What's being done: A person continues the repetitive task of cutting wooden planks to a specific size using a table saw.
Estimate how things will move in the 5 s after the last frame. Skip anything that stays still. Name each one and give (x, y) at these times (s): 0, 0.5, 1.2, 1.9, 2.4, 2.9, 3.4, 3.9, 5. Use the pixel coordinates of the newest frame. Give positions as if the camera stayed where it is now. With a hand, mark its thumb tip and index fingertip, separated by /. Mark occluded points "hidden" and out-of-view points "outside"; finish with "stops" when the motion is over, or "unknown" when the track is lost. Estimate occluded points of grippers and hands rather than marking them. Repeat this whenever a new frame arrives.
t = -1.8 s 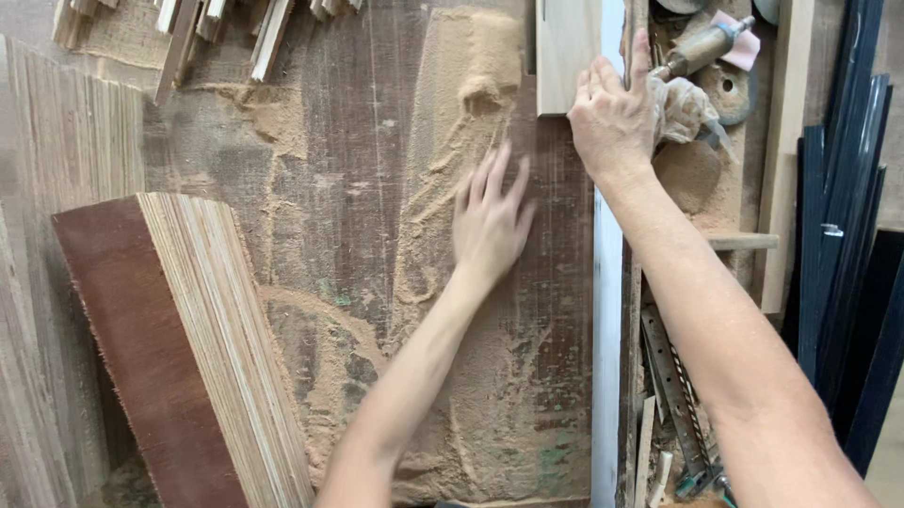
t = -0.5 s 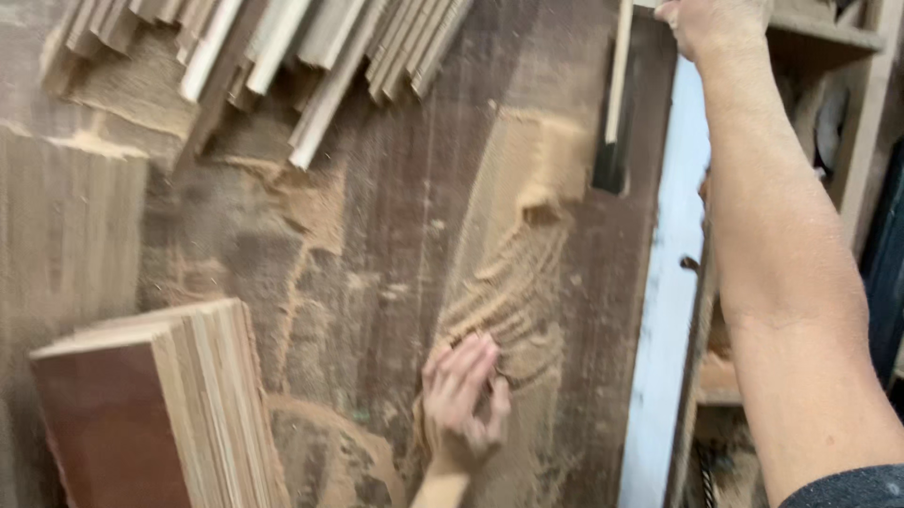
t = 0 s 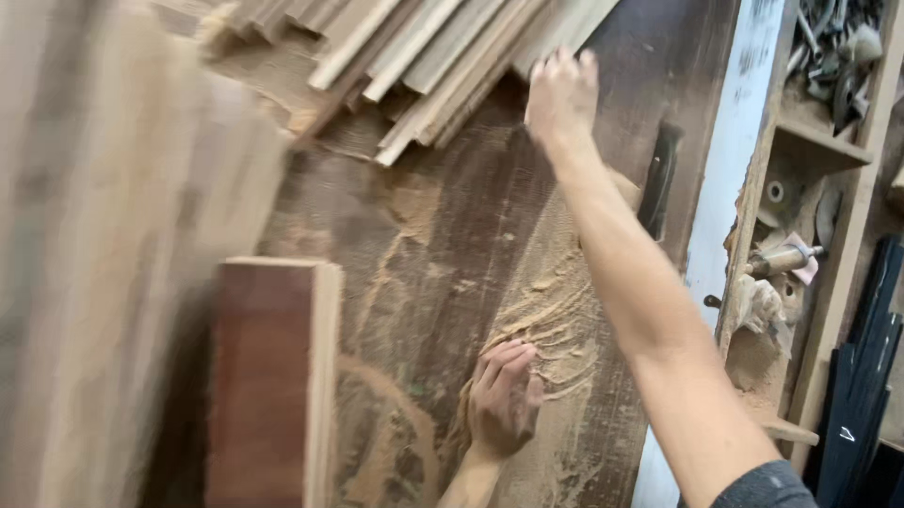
pale plywood plank: (572, 21) (493, 175) (511, 444) hidden outside outside stops
pale plywood plank with dark red face: (261, 388) (261, 388) (261, 388) (261, 388) (360, 481) outside (588, 450) (599, 440) (626, 313)
left hand: (536, 384)/(537, 361) (414, 408)/(399, 405) outside unknown
right hand: (542, 97)/(547, 82) (468, 363)/(450, 314) outside outside outside outside outside outside (640, 502)/(639, 470)

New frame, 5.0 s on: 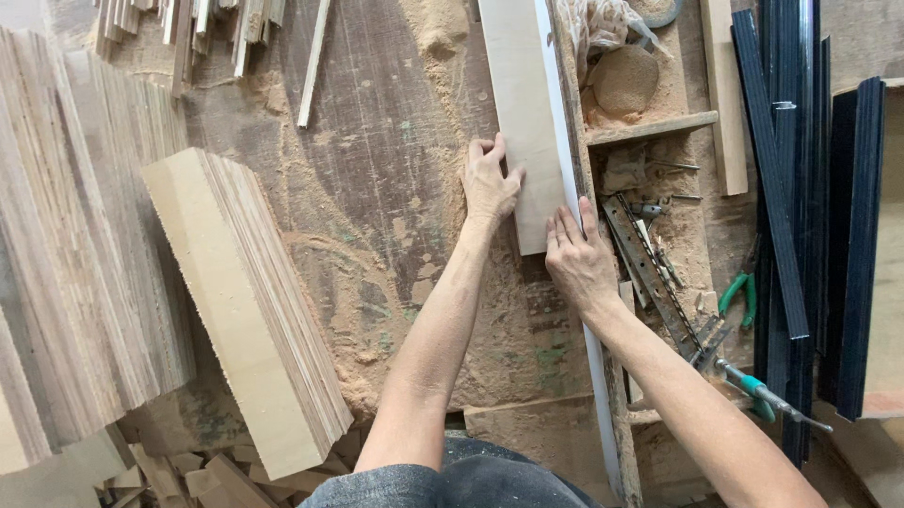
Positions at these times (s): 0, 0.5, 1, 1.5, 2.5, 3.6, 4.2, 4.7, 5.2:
pale plywood plank with dark red face: (523, 113) (518, 68) (511, 16) outside outside outside outside outside outside
left hand: (524, 177)/(504, 140) (519, 129)/(498, 91) (512, 81)/(490, 40) (509, 164)/(497, 111) (498, 91)/(487, 47) (424, 116)/(416, 87) (419, 112)/(413, 87) (413, 102)/(402, 78) (399, 107)/(394, 84)
right hand: (561, 251)/(551, 226) (553, 203)/(544, 180) (542, 149)/(535, 128) (540, 132)/(532, 112) (532, 52)/(524, 37) (526, 24)/outside outside unknown

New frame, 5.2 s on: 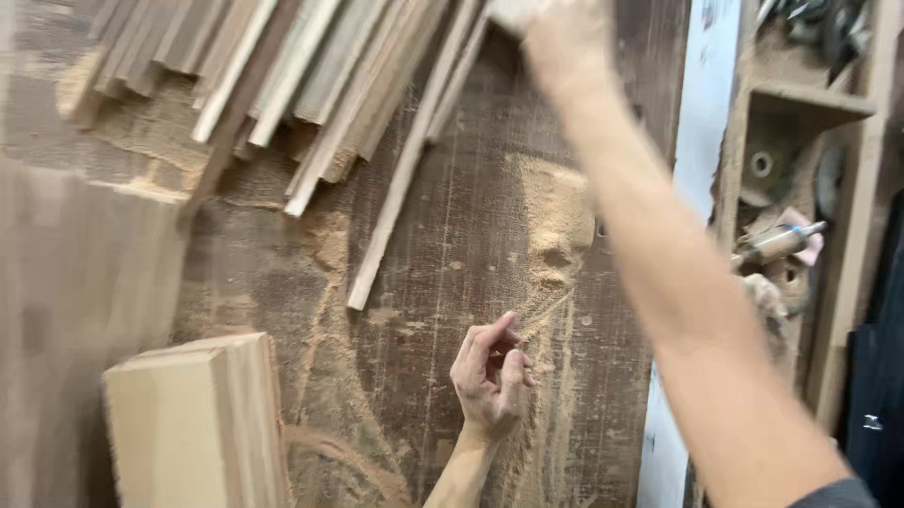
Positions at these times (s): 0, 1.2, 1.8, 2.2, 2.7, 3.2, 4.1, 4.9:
pale plywood plank with dark red face: (511, 11) hidden outside outside stops
pale yellowish plywood plank: (167, 437) (167, 437) (347, 411) (501, 472) (558, 393) (565, 367) (568, 277) (601, 199)
thin plywood strip: (459, 73) (462, 206) stops
right hand: (529, 3)/(506, 18) outside outside outside outside outside outside/(640, 505) (651, 461)/(643, 428)

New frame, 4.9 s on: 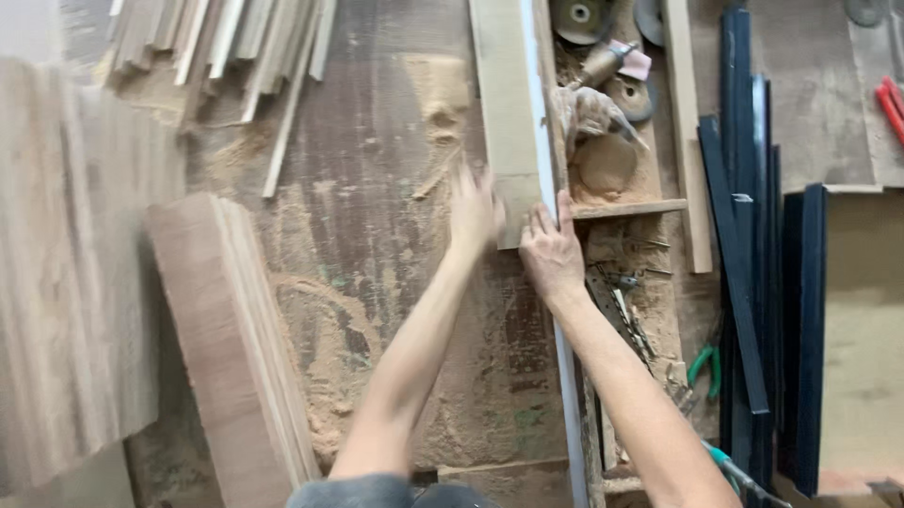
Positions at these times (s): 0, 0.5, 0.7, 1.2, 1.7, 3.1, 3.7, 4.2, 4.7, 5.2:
pale yellowish plywood plank: (508, 106) (511, 117) (511, 118) (508, 92) (506, 77) (507, 74) (502, 61) (440, 17) outside (381, 217)
left hand: (502, 208)/(490, 175) (507, 254)/(496, 215) (506, 240)/(493, 201) (505, 193)/(492, 155) (504, 172)/(489, 132) (465, 237)/(466, 212) (460, 232)/(462, 208) (459, 228)/(458, 202) (447, 224)/(448, 209) (422, 298)/(350, 267)
right hand: (531, 244)/(525, 225) (530, 237)/(524, 217) (531, 221)/(523, 202) (526, 171)/(519, 154) (522, 139)/(522, 137) (517, 111)/(523, 78) (513, 77)/(522, 52) unknown

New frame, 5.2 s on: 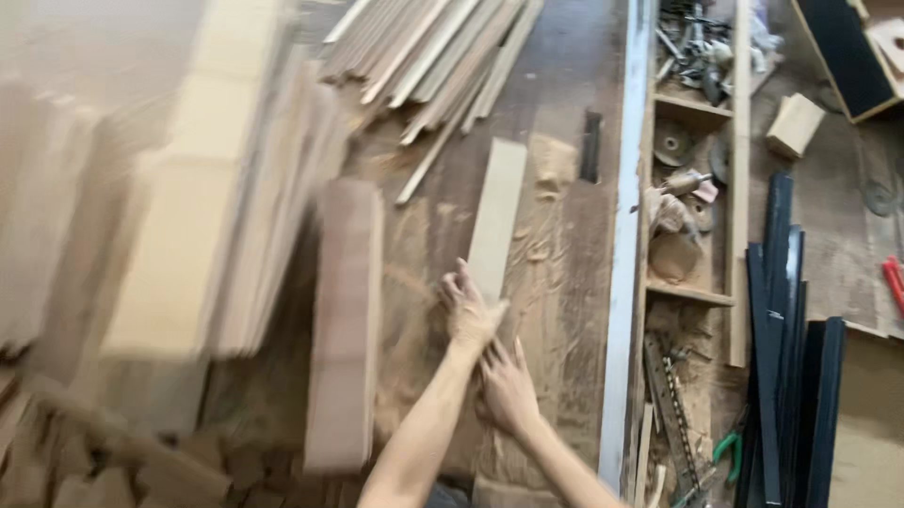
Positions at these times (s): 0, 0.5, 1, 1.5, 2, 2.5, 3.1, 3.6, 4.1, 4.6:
pale plywood plank with dark red face: (162, 392) (162, 392) (158, 326) (129, 373) (373, 305) (599, 392) (586, 380) outside (39, 337) (118, 312)
pale yellowish plywood plank: (494, 233) (377, 263) (340, 318) (340, 318) (340, 318) (340, 318) (340, 318) (340, 318) (368, 300) (348, 363)
left hand: (505, 308)/(460, 263) (403, 347)/(348, 317) (196, 401)/(121, 396) (137, 434)/(59, 440) (298, 468)/(325, 448) (565, 457)/(553, 419) (548, 427)/(546, 427) outside (81, 407)/(103, 403) (149, 390)/(133, 374)
right hand: (479, 396)/(476, 351) (507, 478)/(518, 429) (492, 475)/(500, 426) (498, 492)/(503, 440) outside/(567, 495) outside outside (341, 492)/(399, 403) (367, 434)/(386, 362) outside/(344, 441)

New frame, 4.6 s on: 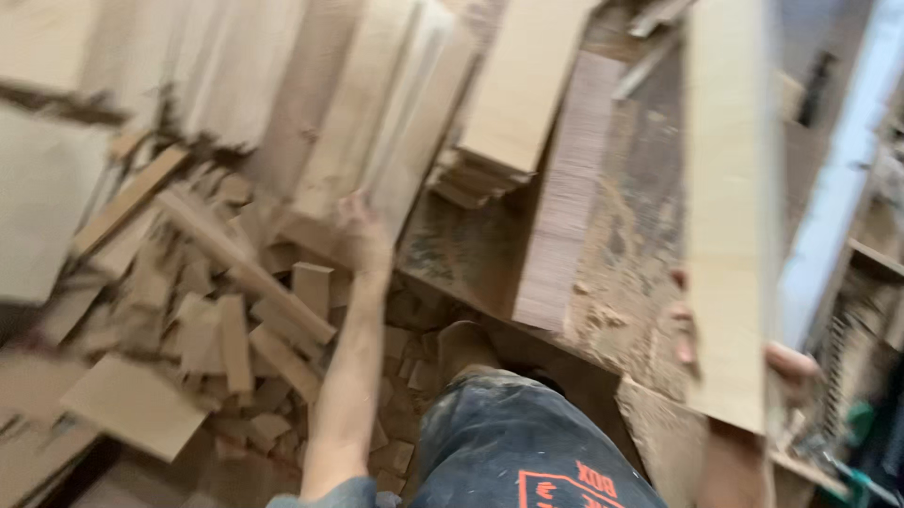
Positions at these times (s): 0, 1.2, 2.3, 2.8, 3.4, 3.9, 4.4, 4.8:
pale plywood plank with dark red face: (421, 127) (407, 120) (386, 42) (392, 25) outside outside hidden hidden
pale yellowish plywood plank: (729, 212) (773, 195) (759, 200) (787, 214) (780, 174) (330, 15) (357, 110) (379, 81)
pinkish-brown plywood plank: (568, 195) (568, 195) (568, 195) (568, 195) (568, 195) (568, 195) (568, 195) (623, 217)
left hand: (376, 218)/(366, 200) (378, 215)/(334, 175) (385, 122)/(307, 75) (401, 115)/(325, 36) (394, 132)/(292, 58) (392, 150)/(405, 109) (335, 119)/(319, 99) (340, 154)/(310, 129)
right hand: (773, 360)/(682, 285) (801, 348)/(716, 257) (787, 291)/(721, 226) (800, 303)/(748, 253) (752, 295)/(759, 197) (390, 335)/(423, 199) (529, 273)/(597, 220) (611, 308)/(637, 258)

